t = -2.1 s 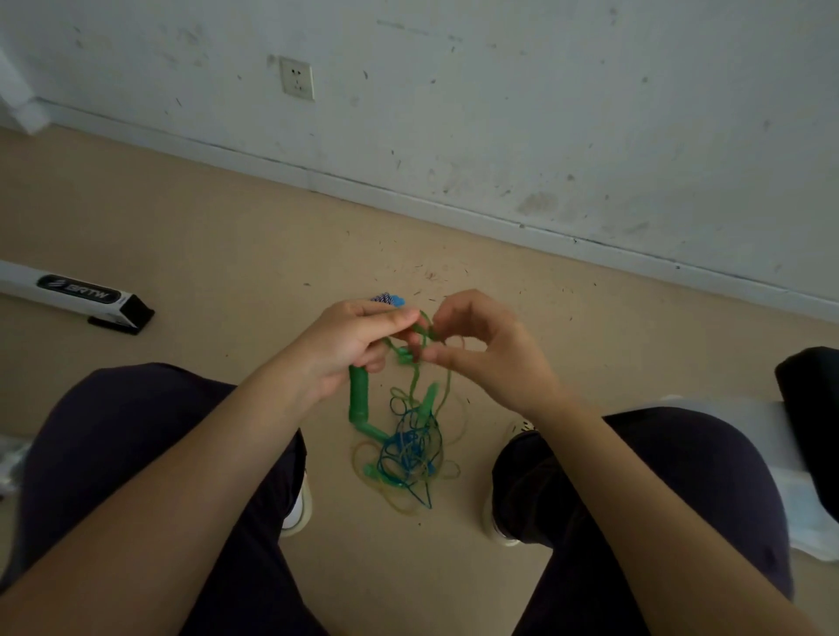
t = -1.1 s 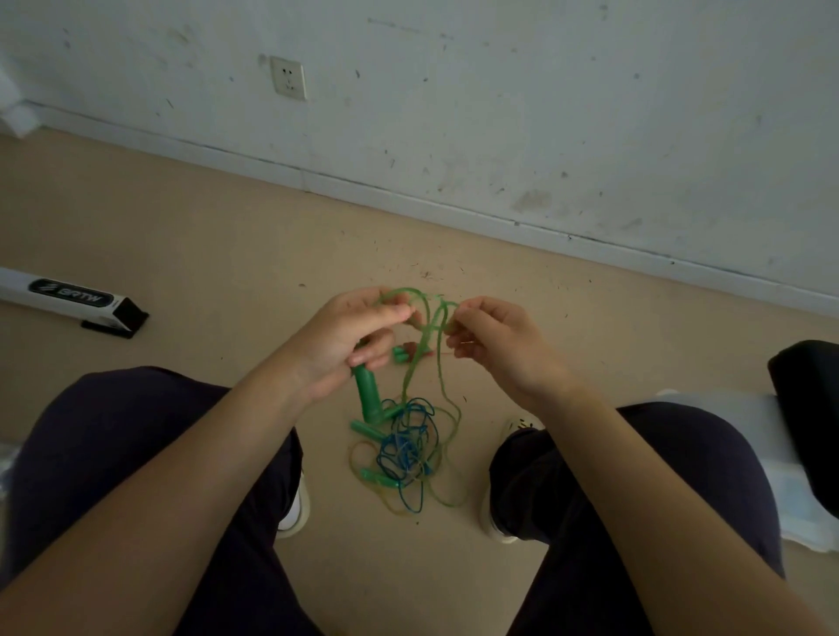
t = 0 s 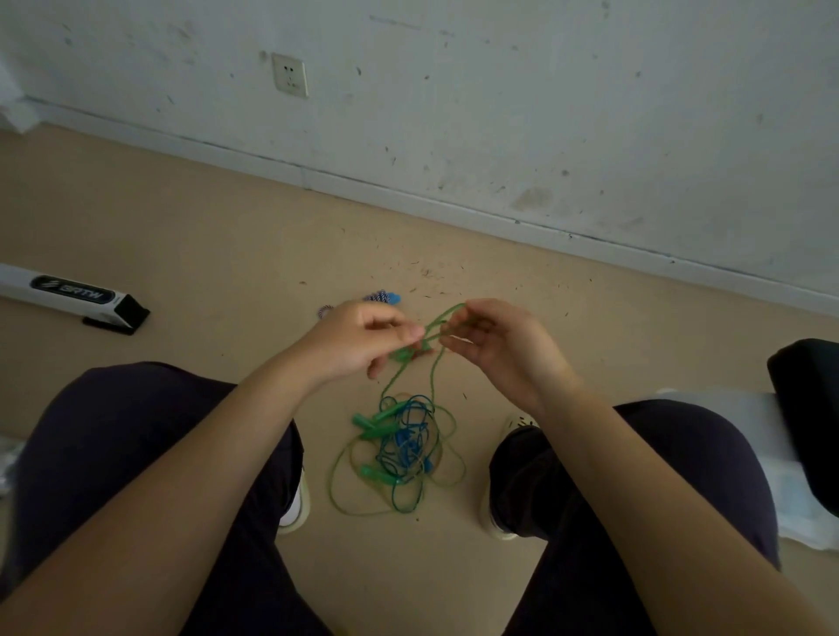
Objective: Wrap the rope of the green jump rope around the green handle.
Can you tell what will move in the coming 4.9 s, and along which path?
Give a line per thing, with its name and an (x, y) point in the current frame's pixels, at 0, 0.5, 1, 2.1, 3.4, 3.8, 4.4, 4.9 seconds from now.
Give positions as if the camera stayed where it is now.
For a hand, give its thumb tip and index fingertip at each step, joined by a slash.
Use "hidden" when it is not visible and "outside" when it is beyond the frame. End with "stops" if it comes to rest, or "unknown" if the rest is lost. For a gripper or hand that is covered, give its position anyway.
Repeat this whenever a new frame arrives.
green jump rope: (413, 361) (411, 358) (416, 350) (414, 376) (419, 370) (422, 374) (428, 368) (437, 370)
left hand: (426, 328)/(424, 345) (403, 328)/(410, 341) (381, 306)/(382, 324) (397, 358)/(391, 376) (398, 336)/(397, 353) (409, 324)/(415, 345) (399, 305)/(394, 330) (426, 384)/(437, 336)
right hand: (462, 305)/(459, 317) (448, 332)/(440, 343) (474, 316)/(466, 330) (454, 345)/(453, 354) (455, 341)/(448, 353) (422, 369)/(414, 348) (432, 359)/(440, 367) (442, 326)/(434, 350)

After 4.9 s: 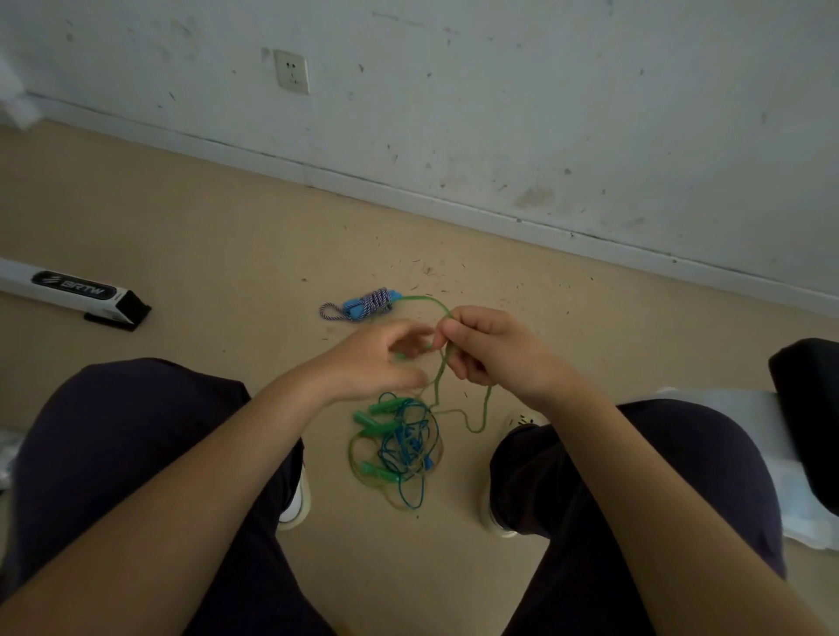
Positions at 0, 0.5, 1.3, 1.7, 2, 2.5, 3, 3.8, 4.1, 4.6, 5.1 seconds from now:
green jump rope: (439, 367) (428, 336) (413, 326) (408, 381) (424, 299) (417, 308) (392, 334) (385, 362) (372, 352) (391, 357) (404, 355)
left hand: (428, 381)/(439, 334) (394, 295)/(381, 328) (364, 274)/(344, 305) (423, 346)/(425, 366) (397, 304)/(391, 330) (401, 313)/(400, 339) (410, 328)/(405, 349) (418, 353)/(420, 372) (406, 349)/(418, 358) (414, 382)/(417, 375) (426, 384)/(416, 384)
right hand: (444, 323)/(436, 346) (492, 302)/(479, 323) (500, 302)/(487, 315) (419, 347)/(419, 316) (480, 296)/(467, 309) (482, 287)/(482, 300) (477, 293)/(473, 303) (436, 330)/(432, 333) (478, 298)/(478, 305) (426, 354)/(429, 349) (424, 349)/(416, 336)

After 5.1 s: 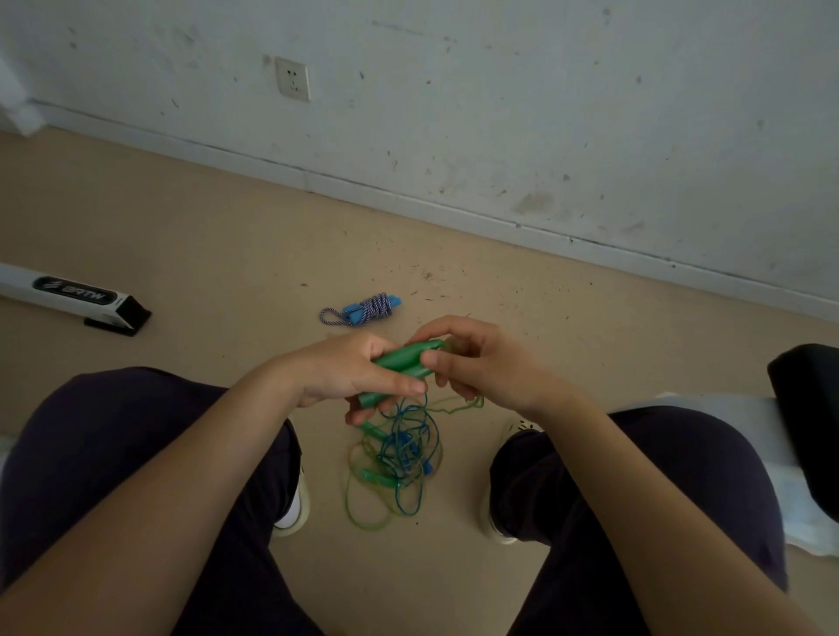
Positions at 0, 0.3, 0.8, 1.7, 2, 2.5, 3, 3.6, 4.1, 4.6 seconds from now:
green jump rope: (402, 361) (408, 342) (386, 304) (395, 292) (388, 302) (427, 397) (430, 344) (432, 313) (397, 293) (435, 361)
left hand: (425, 390)/(415, 390) (417, 368)/(407, 377) (392, 291)/(401, 315) (402, 298)/(414, 317) (396, 314)/(396, 327) (450, 378)/(435, 402) (434, 347)/(432, 343) (421, 328)/(429, 340) (391, 301)/(385, 304) (428, 361)/(422, 369)
right hand: (423, 355)/(414, 342) (445, 327)/(439, 320) (434, 349)/(448, 321) (463, 304)/(460, 302) (443, 342)/(444, 343) (415, 358)/(425, 348) (434, 336)/(433, 328) (434, 320)/(424, 324) (414, 356)/(409, 359) (436, 338)/(441, 333)

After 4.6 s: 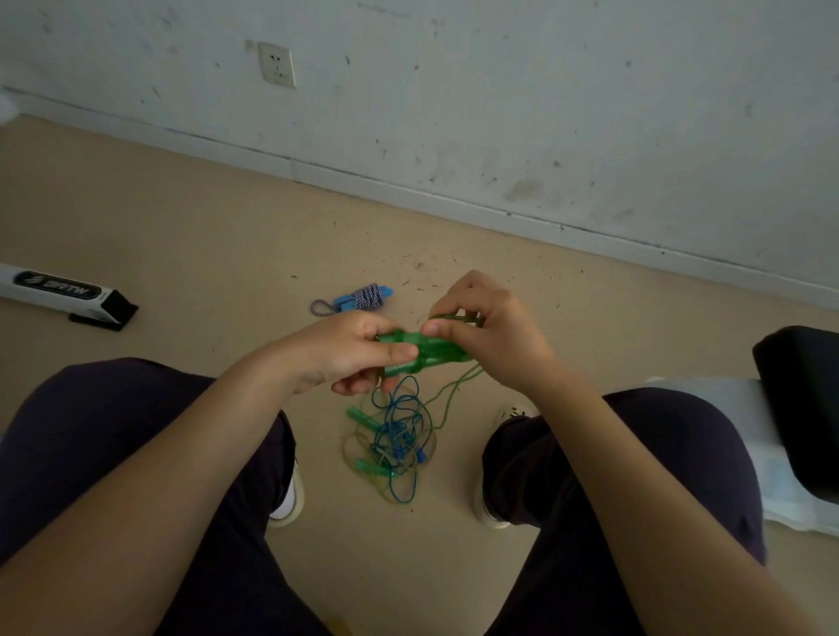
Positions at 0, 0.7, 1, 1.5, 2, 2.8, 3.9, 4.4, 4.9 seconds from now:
green jump rope: (425, 349) (423, 357) (427, 354) (422, 293) (393, 270) (428, 356) (411, 285) (406, 315) (428, 351)
left hand: (418, 349)/(411, 357) (429, 361)/(426, 358) (426, 357)/(432, 353) (407, 305)/(420, 289) (379, 285)/(381, 269) (426, 363)/(430, 357) (400, 301)/(402, 284) (404, 327)/(406, 308) (423, 359)/(434, 327)
right hand: (425, 326)/(429, 321) (411, 328)/(418, 338) (417, 321)/(434, 325) (422, 319)/(412, 309) (408, 321)/(408, 348) (419, 318)/(428, 327) (420, 303)/(413, 313) (421, 308)/(424, 327) (421, 320)/(447, 310)

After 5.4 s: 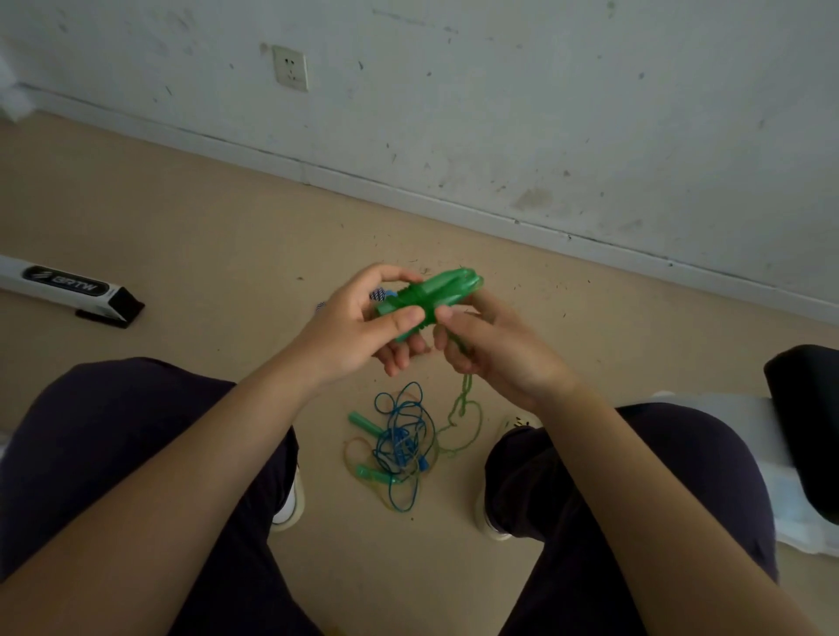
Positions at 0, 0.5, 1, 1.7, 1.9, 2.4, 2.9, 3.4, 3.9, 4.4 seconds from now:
green jump rope: (429, 295) (378, 263) (439, 362) (438, 367) (429, 334) (396, 289) (431, 354) (431, 347) (432, 325) (425, 326)
left hand: (420, 314)/(423, 284) (377, 277)/(369, 263) (428, 371)/(436, 340) (434, 377)/(439, 352) (423, 348)/(429, 300) (392, 306)/(381, 283) (418, 376)/(423, 343) (436, 360)/(449, 310) (426, 339)/(432, 307) (427, 345)/(432, 307)
right hand: (437, 311)/(428, 304) (416, 334)/(423, 364) (435, 324)/(434, 326) (424, 332)/(450, 339) (434, 322)/(435, 328) (419, 338)/(424, 358) (435, 328)/(437, 334) (432, 323)/(435, 336) (447, 308)/(432, 318) (444, 312)/(432, 319)

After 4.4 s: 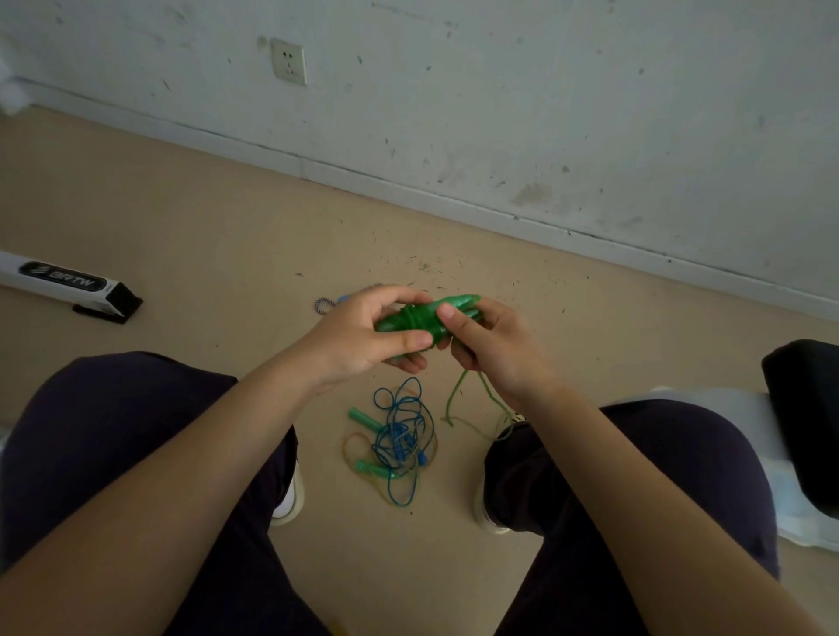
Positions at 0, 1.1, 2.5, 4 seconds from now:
green jump rope: (425, 320) (404, 330) (403, 290) (428, 350)
left hand: (427, 339)/(432, 301) (408, 349)/(416, 313) (408, 310)/(406, 280) (431, 367)/(450, 294)
right hand: (443, 306)/(432, 313) (425, 339)/(428, 341) (421, 350)/(425, 351) (433, 321)/(445, 325)

